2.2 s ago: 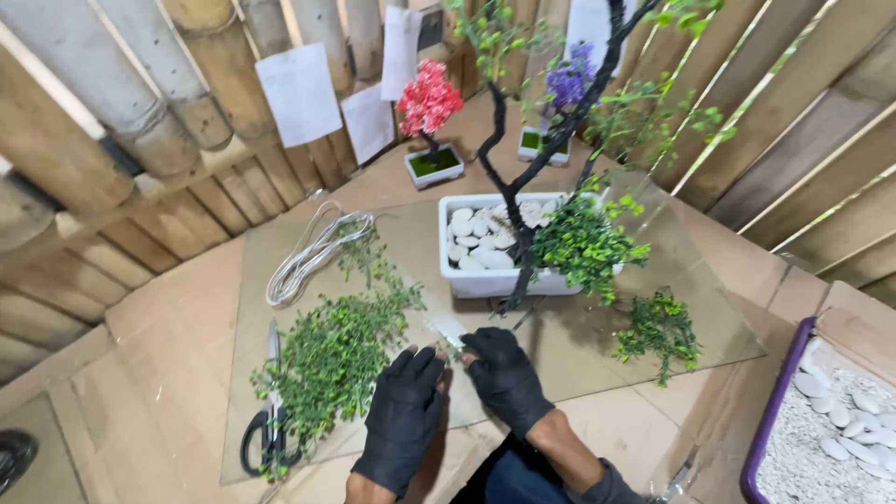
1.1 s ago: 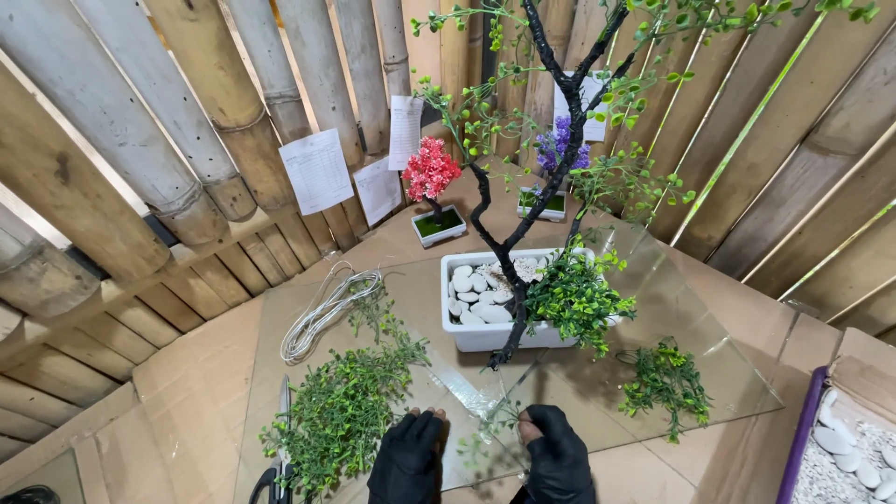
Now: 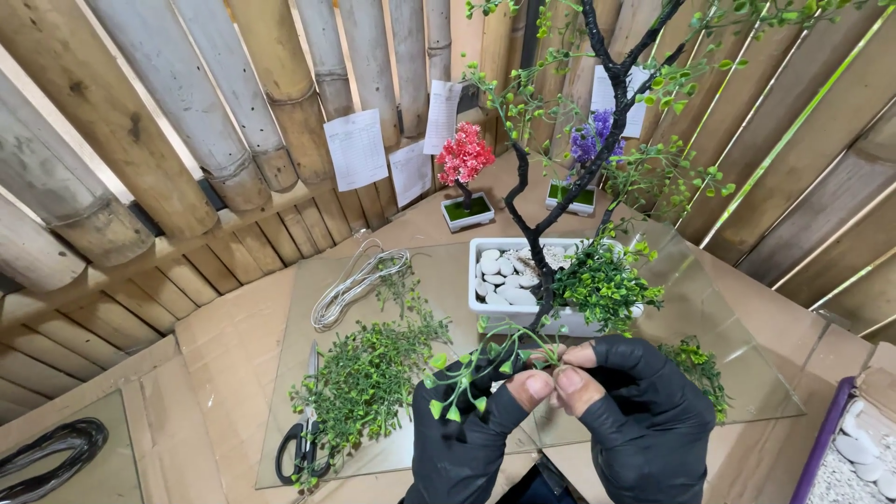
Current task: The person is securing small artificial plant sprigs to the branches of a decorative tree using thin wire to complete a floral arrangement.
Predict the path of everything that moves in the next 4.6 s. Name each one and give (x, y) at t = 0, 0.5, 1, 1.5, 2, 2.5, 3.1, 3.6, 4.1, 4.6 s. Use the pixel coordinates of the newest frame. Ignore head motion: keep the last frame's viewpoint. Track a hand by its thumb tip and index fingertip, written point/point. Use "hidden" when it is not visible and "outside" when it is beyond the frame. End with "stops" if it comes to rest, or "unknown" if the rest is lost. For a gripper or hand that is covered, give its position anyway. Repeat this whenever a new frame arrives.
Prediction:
green plastic leaf sprig: (483, 364) (481, 351) (461, 337) (433, 281) (413, 143) (426, 129) (431, 129) (431, 130) (434, 132) (437, 139)
left hand: (547, 378)/(547, 356) (551, 351)/(555, 331) (533, 325)/(542, 311) (499, 265)/(513, 254) (454, 122)/(463, 122) (466, 106)/(473, 108) (473, 102)/(483, 111) (476, 102)/(485, 110) (478, 109)/(484, 110) (478, 112)/(485, 115)
right hand: (567, 373)/(578, 355) (567, 370)/(572, 350) (558, 344)/(566, 331) (522, 280)/(522, 264) (504, 122)/(525, 97) (490, 102)/(494, 96) (481, 102)/(484, 97) stops

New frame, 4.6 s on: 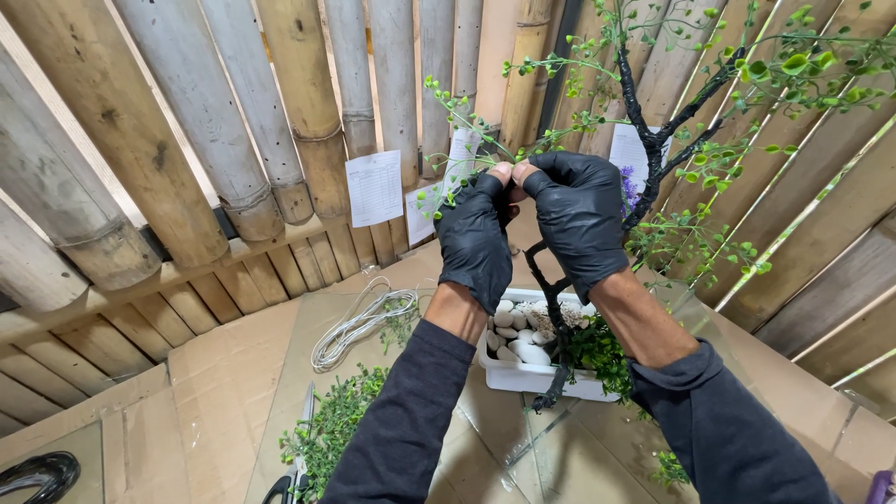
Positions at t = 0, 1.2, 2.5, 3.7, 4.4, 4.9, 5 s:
left hand: (504, 171)/(509, 173) (505, 166)/(511, 174) (499, 223)/(509, 220) (414, 422)/(420, 395) (412, 419)/(424, 413) (402, 420)/(415, 411) (405, 407)/(413, 403)
right hand: (510, 165)/(513, 163) (508, 171)/(510, 167) (606, 212)/(606, 188) outside outside outside outside

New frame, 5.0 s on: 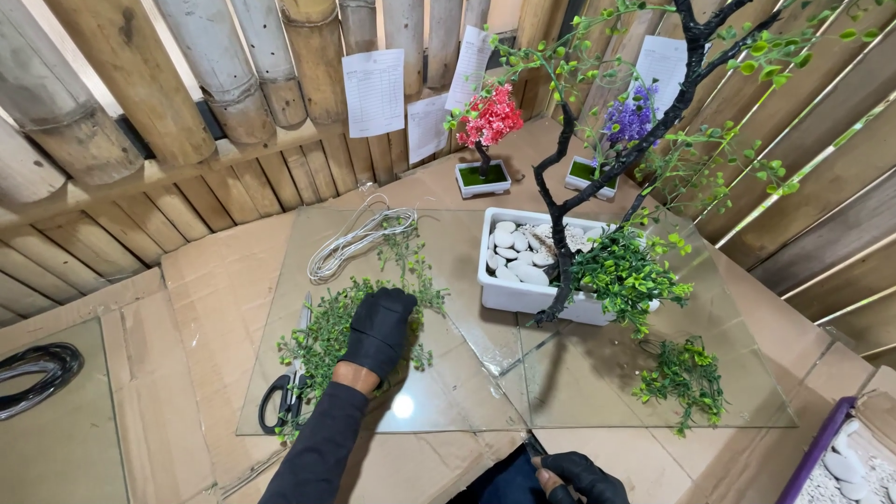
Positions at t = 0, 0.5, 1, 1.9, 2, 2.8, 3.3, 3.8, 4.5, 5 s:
green plastic leaf sprig: (416, 309) (392, 264) (442, 244) (721, 301) (710, 285) (675, 189) (633, 11) outside outside outside
left hand: (403, 316)/(410, 313) (371, 250)/(374, 232) (386, 267)/(375, 242) (582, 331)/(577, 306) (582, 319)/(579, 301) (583, 213)/(603, 237) (550, 96)/(543, 94) (557, 71)/(562, 64) (562, 77)/(564, 71) (559, 83)/(561, 77)
right hand: (543, 472)/(534, 471) (538, 474)/(531, 467) (524, 460)/(519, 447) (625, 300)/(616, 280) (616, 287)/(604, 269) (604, 209)/(608, 195) (591, 50)/(600, 44) (580, 10)/(582, 12) (570, 35)/(564, 48) (569, 44)/(564, 57)

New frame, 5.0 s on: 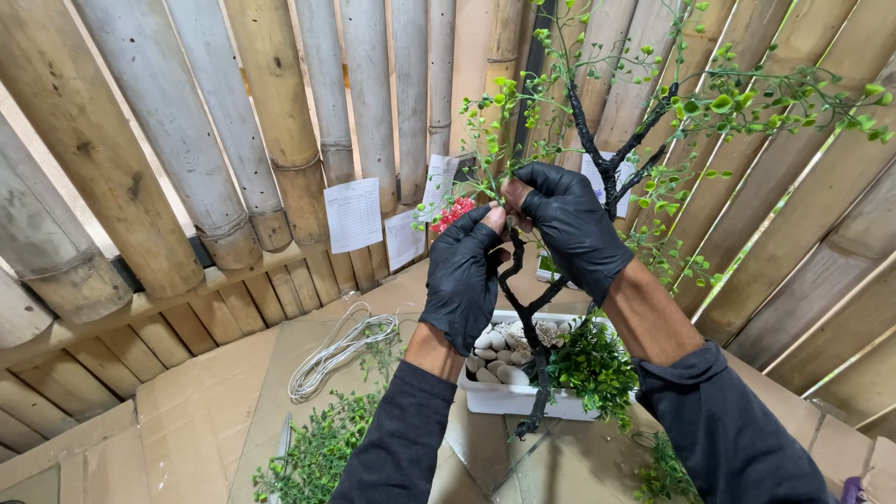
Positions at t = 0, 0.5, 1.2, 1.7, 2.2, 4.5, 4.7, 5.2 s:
green plastic leaf sprig: (490, 140) (484, 150) (483, 151) (487, 166) (482, 171) (488, 188) stops
left hand: (500, 213)/(503, 205) (501, 209)/(503, 208) (500, 208)/(502, 205) (498, 217)/(500, 211) (494, 220)/(497, 216) (394, 477)/(396, 456) (401, 497)/(400, 464) (398, 499)/(398, 471)
right hand: (505, 181)/(503, 190) (498, 186)/(496, 197) (505, 179)/(504, 194) (503, 188)/(504, 202) (497, 191)/(500, 204) outside outside outside

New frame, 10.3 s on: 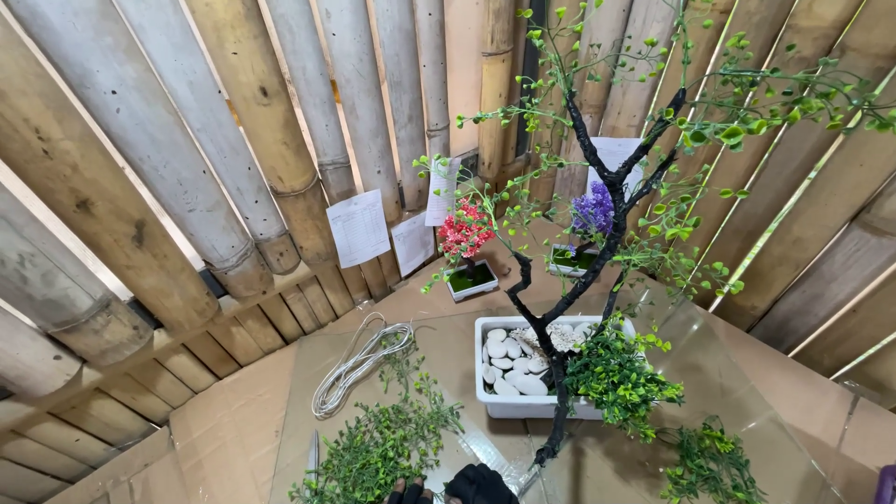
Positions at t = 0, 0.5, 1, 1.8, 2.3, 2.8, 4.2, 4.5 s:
green plastic leaf sprig: hidden hidden hidden (458, 474) (493, 452) (441, 501) (495, 491) (491, 418)

